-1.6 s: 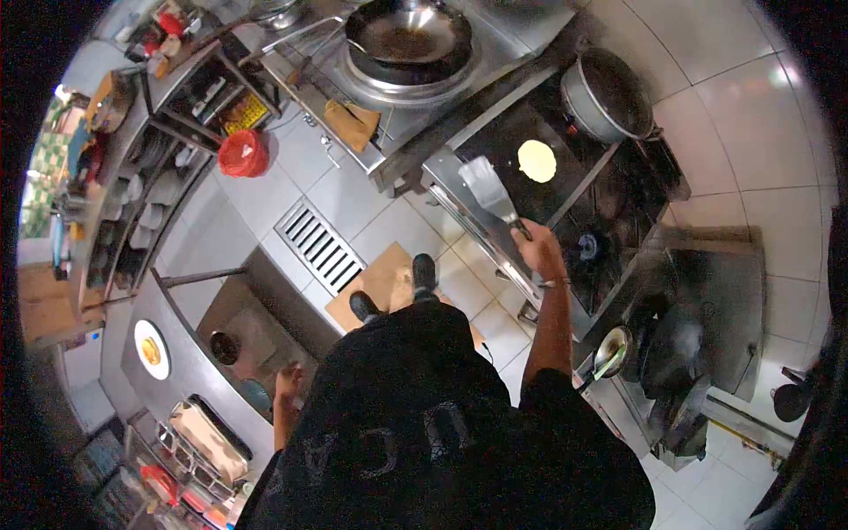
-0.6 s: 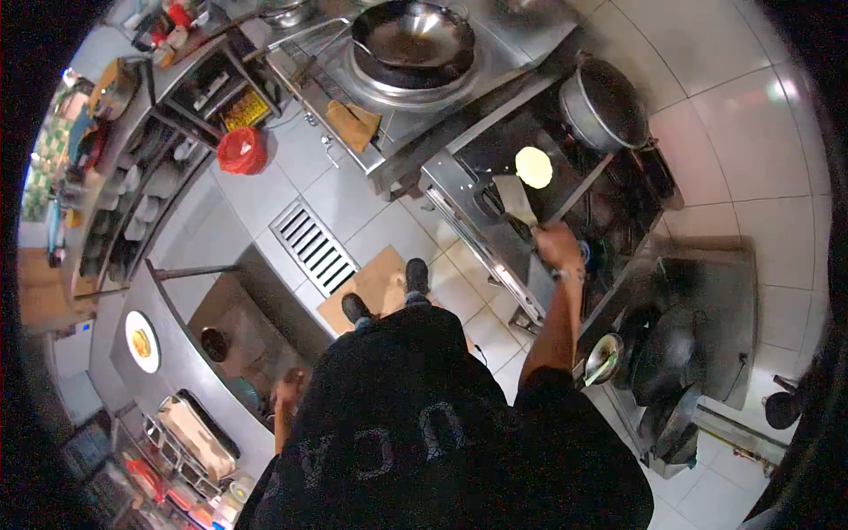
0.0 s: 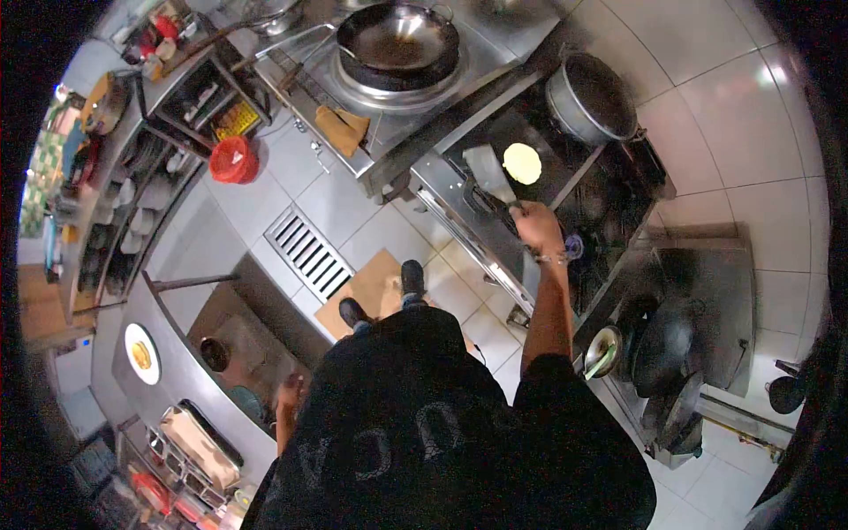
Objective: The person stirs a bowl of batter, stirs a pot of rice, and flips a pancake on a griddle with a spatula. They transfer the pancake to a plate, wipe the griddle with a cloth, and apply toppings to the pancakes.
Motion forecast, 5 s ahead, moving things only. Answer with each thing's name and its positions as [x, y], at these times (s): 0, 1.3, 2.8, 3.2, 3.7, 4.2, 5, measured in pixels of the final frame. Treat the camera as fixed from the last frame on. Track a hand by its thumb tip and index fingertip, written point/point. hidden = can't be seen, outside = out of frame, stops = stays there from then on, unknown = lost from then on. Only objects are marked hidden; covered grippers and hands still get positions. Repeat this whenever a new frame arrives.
metal spatula with black handle: [494, 182] [518, 205] [529, 188] [534, 198] [544, 198] [540, 176] [580, 158]
right hand: [513, 202]/[520, 205] [539, 218]/[548, 225] [526, 205]/[530, 206] [533, 216]/[532, 217] [541, 220]/[553, 209] [544, 199]/[555, 195] [574, 176]/[584, 171]

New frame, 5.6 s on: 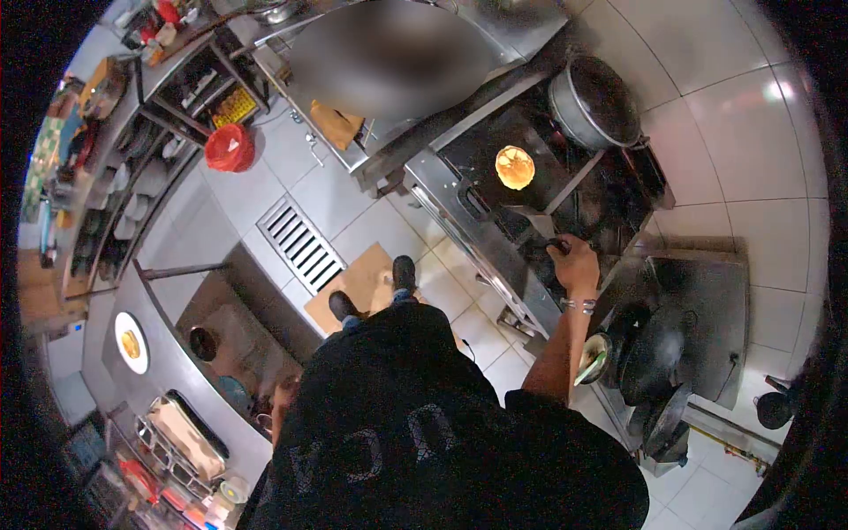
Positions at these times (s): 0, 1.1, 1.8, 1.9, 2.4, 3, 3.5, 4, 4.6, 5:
metal spatula with black handle: [542, 225] [528, 216] [547, 193] [549, 157] [533, 138] [541, 137] [536, 153] hidden hidden hidden
left hand: [296, 373]/[294, 369] [295, 373]/[295, 372] [292, 374]/[288, 367] [291, 372]/[290, 369] [299, 385]/[298, 379] [309, 383]/[308, 377] [310, 376]/[304, 370] [314, 362]/[317, 373] [292, 441]/[292, 429] [296, 510]/[294, 503]
right hand: [555, 243]/[564, 233] [532, 236]/[542, 222] [548, 213]/[552, 200] [568, 188]/[572, 177] [558, 144]/[559, 142] [568, 144]/[562, 135] [552, 153]/[551, 147] [375, 164]/[367, 163] [299, 308]/[305, 295] [263, 353]/[259, 344]

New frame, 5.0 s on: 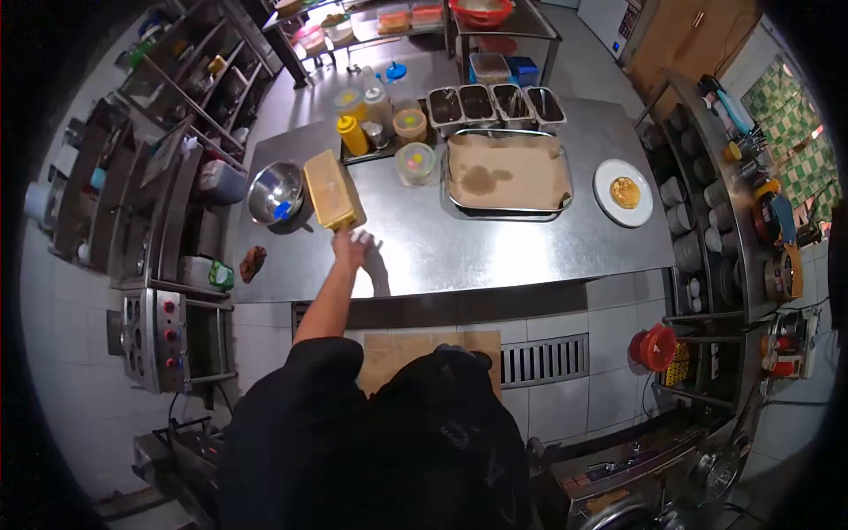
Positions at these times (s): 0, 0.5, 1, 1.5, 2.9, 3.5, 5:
yellow rectangular lidded box: [330, 189] [325, 172] [335, 174] hidden hidden hidden hidden
left hand: [344, 217]/[352, 217] [349, 206]/[359, 207] [498, 349]/[499, 340] [482, 331]/[478, 324] [477, 369]/[483, 363] [491, 374]/[499, 373] [491, 356]/[498, 356]
right hand: [517, 349]/[524, 343] [535, 332]/[535, 337] [620, 327]/[630, 338] [408, 487]/[403, 488] outside outside outside

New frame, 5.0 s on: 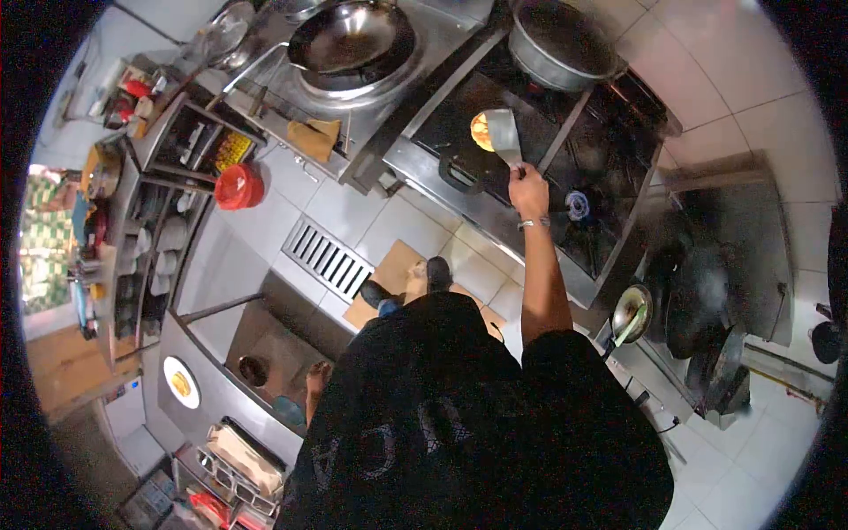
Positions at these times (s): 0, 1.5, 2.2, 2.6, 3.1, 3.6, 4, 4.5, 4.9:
metal spatula with black handle: [506, 142] [493, 158] [337, 201] [300, 254] [283, 302] [288, 299] [341, 359] [395, 410] [444, 428]
light green basting brush: [631, 322] [631, 322] [631, 322] [631, 322] [628, 320] [629, 330] [570, 279] [402, 330] [381, 409]
left hand: [332, 366]/[328, 359] [334, 349]/[331, 348] [388, 276]/[387, 266] [328, 288]/[329, 287] [313, 323]/[316, 326] [326, 324]/[332, 332] [364, 364]/[364, 363] [413, 417]/[424, 420] [462, 436]/[465, 433]
right hand: [516, 162]/[523, 160] [526, 200]/[523, 195] [593, 283]/[598, 277] [620, 337]/[620, 347] [614, 332]/[614, 342] [615, 338]/[612, 343] [556, 305]/[551, 305] [422, 343]/[430, 344] [391, 407]/[400, 403]

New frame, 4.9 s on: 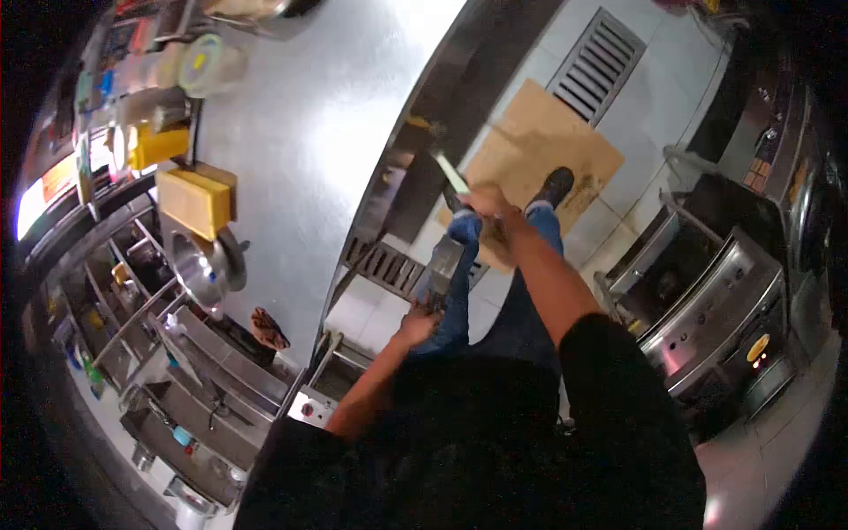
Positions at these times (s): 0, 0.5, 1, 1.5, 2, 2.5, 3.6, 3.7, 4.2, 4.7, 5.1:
metal spatula with black handle: [439, 276] [429, 298] [448, 263] [598, 248] [727, 373] [714, 384] [732, 351] [731, 347] [751, 380] [752, 361] [753, 353]
pancake: [758, 348] [758, 348] [758, 348] [758, 348] [758, 348] [758, 348] [758, 355] [756, 352] [769, 377] stops
left hand: [442, 311]/[438, 306] [445, 323]/[436, 307] [442, 304]/[436, 298] [563, 330]/[557, 306] [653, 355]/[643, 320] [668, 343]/[680, 309] [582, 260]/[620, 263] [571, 243]/[608, 249] [604, 285]/[641, 280] [617, 288]/[653, 287] [616, 292]/[654, 287]
right hand: [459, 190]/[467, 202] [364, 183]/[372, 186] [465, 206]/[468, 198] [568, 300]/[562, 293] [701, 396]/[699, 391] [700, 400]/[694, 398] [725, 359]/[719, 358] [725, 352]/[721, 351] [733, 380]/[736, 385] [743, 368]/[734, 368] [742, 364]/[735, 365]

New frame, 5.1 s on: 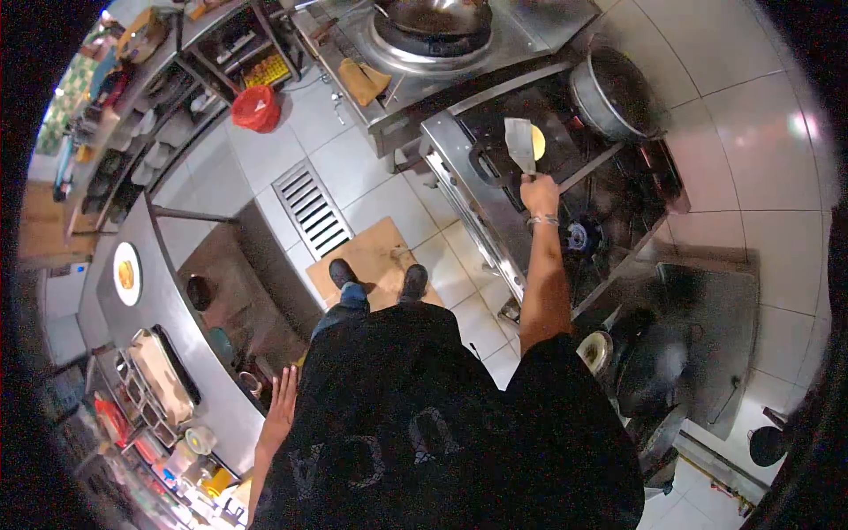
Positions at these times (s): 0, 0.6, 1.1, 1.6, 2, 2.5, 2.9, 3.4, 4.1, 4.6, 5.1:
metal spatula with black handle: [522, 150] [533, 173] [563, 165] [558, 163] [492, 179] [485, 131] [510, 155] [538, 185] [548, 147] [546, 154] [579, 173]
left hand: [283, 391]/[291, 368] [280, 385]/[291, 362] [283, 387]/[291, 363] [289, 379]/[294, 356] [285, 376]/[293, 358] [303, 399]/[298, 372] [295, 409]/[294, 378] [301, 403]/[303, 371] [307, 399]/[311, 371] unknown
right hand: [529, 171]/[534, 176] [534, 190]/[533, 199] [551, 189]/[564, 179] [550, 189]/[560, 176] [476, 187]/[489, 174] [476, 125]/[487, 121] [519, 124]/[519, 121] [540, 201]/[535, 188] [548, 171]/[554, 153] [547, 174]/[554, 156] [584, 193]/[584, 190]

